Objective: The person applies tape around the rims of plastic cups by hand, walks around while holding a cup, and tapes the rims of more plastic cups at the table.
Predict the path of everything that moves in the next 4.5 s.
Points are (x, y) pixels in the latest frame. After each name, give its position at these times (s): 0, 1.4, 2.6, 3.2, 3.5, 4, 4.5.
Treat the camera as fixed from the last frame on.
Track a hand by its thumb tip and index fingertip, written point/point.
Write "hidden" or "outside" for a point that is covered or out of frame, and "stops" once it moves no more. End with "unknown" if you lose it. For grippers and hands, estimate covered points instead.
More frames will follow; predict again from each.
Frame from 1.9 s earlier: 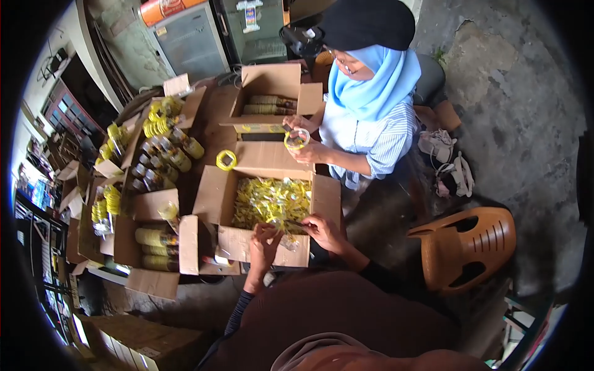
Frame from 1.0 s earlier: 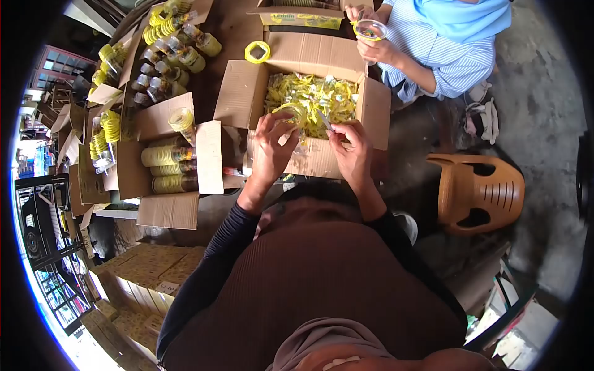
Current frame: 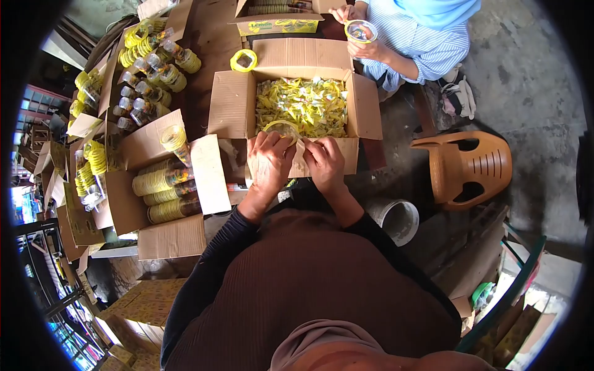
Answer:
clear plastic cup with yellow rim: (280, 134) (274, 131) (308, 121) (273, 129) (254, 136) (256, 138) (270, 137)
small cutter knife: (303, 142) hidden (326, 112) (291, 130) (273, 137) (293, 131) (293, 130)
left hand: (293, 143)/(291, 138) (282, 139)/(279, 133) (312, 134)/(312, 124) (284, 133)/(280, 128) (265, 140)/(261, 136) (259, 147)/(256, 140) (273, 148)/(271, 142)
right hand: (306, 148)/(306, 139) (313, 138)/(314, 133) (329, 119)/(329, 111) (296, 132)/(291, 122) (277, 138)/(272, 129) (294, 130)/(293, 124) (295, 131)/(293, 123)

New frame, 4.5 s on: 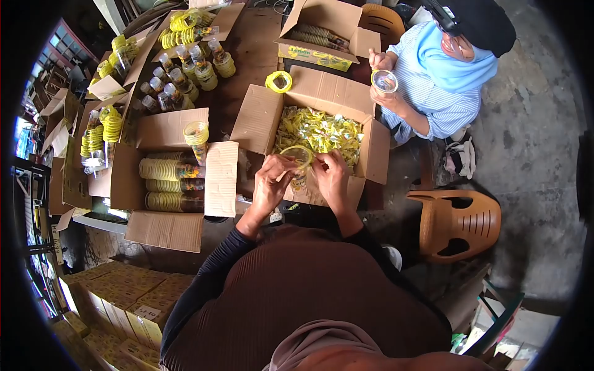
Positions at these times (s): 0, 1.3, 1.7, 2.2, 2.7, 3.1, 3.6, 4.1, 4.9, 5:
clear plastic cup with yellow rim: (296, 160) (293, 153) (297, 165) (297, 168) (295, 167) (290, 167) (311, 159) (327, 160) (297, 163) (298, 164)
small cutter knife: (315, 159) (309, 160) hidden hidden hidden (307, 170) hidden hidden (327, 177) (331, 176)
left hand: (296, 170)/(297, 164) (302, 159)/(297, 153) (298, 171)/(298, 166) (298, 175)/(299, 170) (298, 178)/(298, 171) (297, 173)/(293, 164) (319, 167)/(317, 164) (334, 168)/(335, 162) (300, 177)/(300, 170) (301, 179)/(301, 172)
right hand: (316, 160)/(316, 152) (314, 165)/(314, 156) (316, 157)/(317, 151) (314, 166)/(315, 163) (311, 167)/(312, 162) (310, 170)/(310, 165) (330, 162)/(331, 158) (339, 157)/(338, 151) (330, 174)/(335, 170) (323, 171)/(325, 170)

